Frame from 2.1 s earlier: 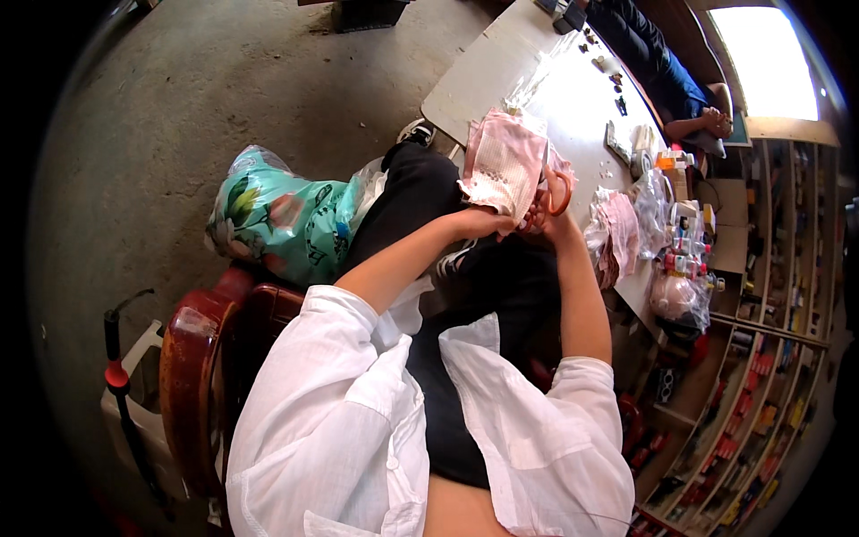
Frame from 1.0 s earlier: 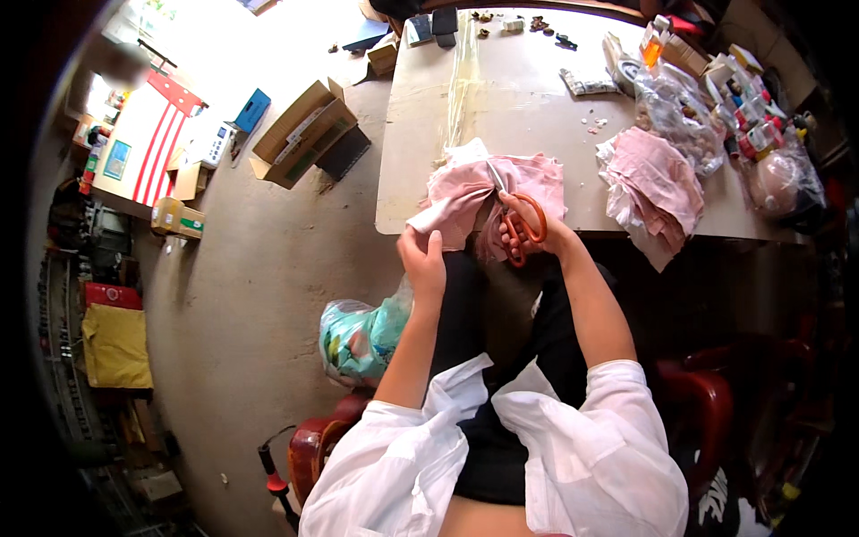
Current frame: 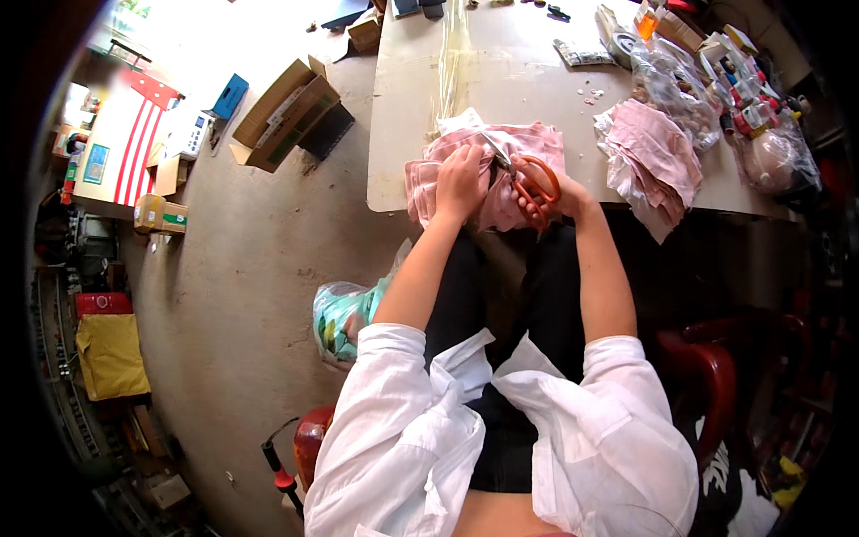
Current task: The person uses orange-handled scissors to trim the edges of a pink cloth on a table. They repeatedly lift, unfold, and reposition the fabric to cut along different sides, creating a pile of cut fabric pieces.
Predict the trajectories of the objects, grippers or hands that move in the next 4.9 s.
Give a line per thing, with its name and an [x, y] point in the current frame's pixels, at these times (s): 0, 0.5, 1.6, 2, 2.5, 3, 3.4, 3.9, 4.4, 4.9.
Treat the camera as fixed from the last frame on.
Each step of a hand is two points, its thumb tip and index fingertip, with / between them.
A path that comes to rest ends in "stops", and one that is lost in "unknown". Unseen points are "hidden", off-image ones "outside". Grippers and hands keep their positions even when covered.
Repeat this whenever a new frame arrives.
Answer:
orange-handled scissors: [525, 179] [537, 174] [498, 184] [503, 179] [502, 191] [501, 178] [495, 190] [491, 181] [478, 214] [479, 215]
pink cloth: [490, 172] [493, 167] [489, 153] [488, 150] [489, 150] [490, 149] [495, 154] [494, 150] [482, 169] [483, 175]
left hand: [486, 166]/[483, 156] [498, 168]/[494, 161] [479, 157]/[483, 145] [487, 158]/[492, 144] [484, 161]/[489, 147] [487, 160]/[489, 147] [480, 159]/[482, 144] [467, 156]/[468, 145] [437, 200]/[423, 193] [459, 161]/[460, 138]
right hand: [515, 158]/[519, 192] [522, 170]/[543, 193] [501, 171]/[483, 198] [504, 159]/[491, 193] [490, 176]/[495, 204] [492, 157]/[491, 188] [485, 168]/[490, 198] [479, 158]/[483, 191] [466, 198]/[464, 233] [469, 201]/[464, 234]

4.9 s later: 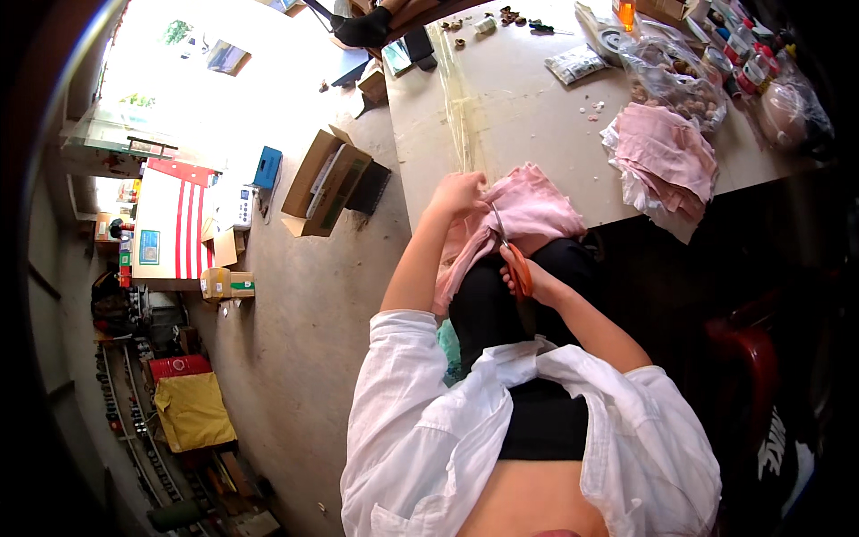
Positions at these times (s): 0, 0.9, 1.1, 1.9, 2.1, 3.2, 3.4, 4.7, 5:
orange-handled scissors: [511, 256] [506, 253] [508, 252] [495, 236] [498, 228] [493, 230] [494, 233] [492, 222] [495, 232]
left hand: [486, 208]/[482, 186] [474, 216]/[467, 200] [483, 224]/[475, 204] [487, 217]/[481, 214] [485, 219]/[481, 217] [480, 219]/[481, 214] [478, 219]/[478, 212] [479, 216]/[475, 208] [480, 218]/[474, 206]
right hand: [499, 247]/[503, 275] [493, 251]/[499, 265] [491, 248]/[498, 261] [479, 228]/[490, 258] [486, 217]/[494, 249] [478, 222]/[493, 252] [483, 228]/[495, 253] [476, 214]/[484, 239] [480, 225]/[495, 241]

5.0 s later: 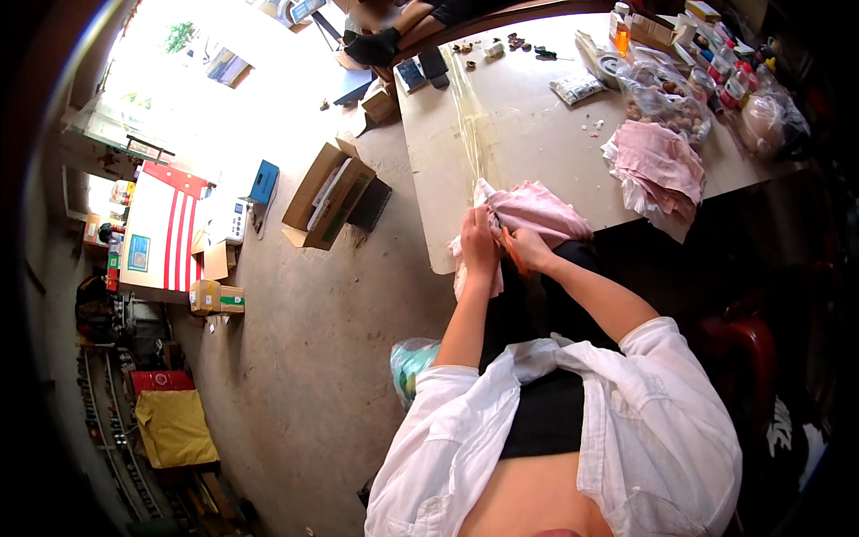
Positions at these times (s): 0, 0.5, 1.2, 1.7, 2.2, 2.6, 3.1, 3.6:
orange-handled scissors: [506, 239] [500, 226] [495, 228] [500, 238] [494, 233] [493, 234] [493, 229] [501, 215]
pink cloth: [522, 215] [517, 215] [514, 217] [524, 218] [521, 216] [527, 218] [524, 217] [507, 223]
left hand: [494, 223]/[489, 212] [485, 222]/[486, 217] [484, 221]/[484, 215] [485, 221]/[483, 215] [483, 220]/[479, 219] [477, 223]/[479, 213] [478, 221]/[477, 214] [464, 217]/[463, 216]
right hand: [492, 231]/[504, 249] [484, 219]/[485, 237] [481, 219]/[495, 247] [486, 229]/[504, 254] [482, 226]/[506, 250] [480, 226]/[503, 252] [480, 222]/[496, 241] [492, 221]/[490, 228]

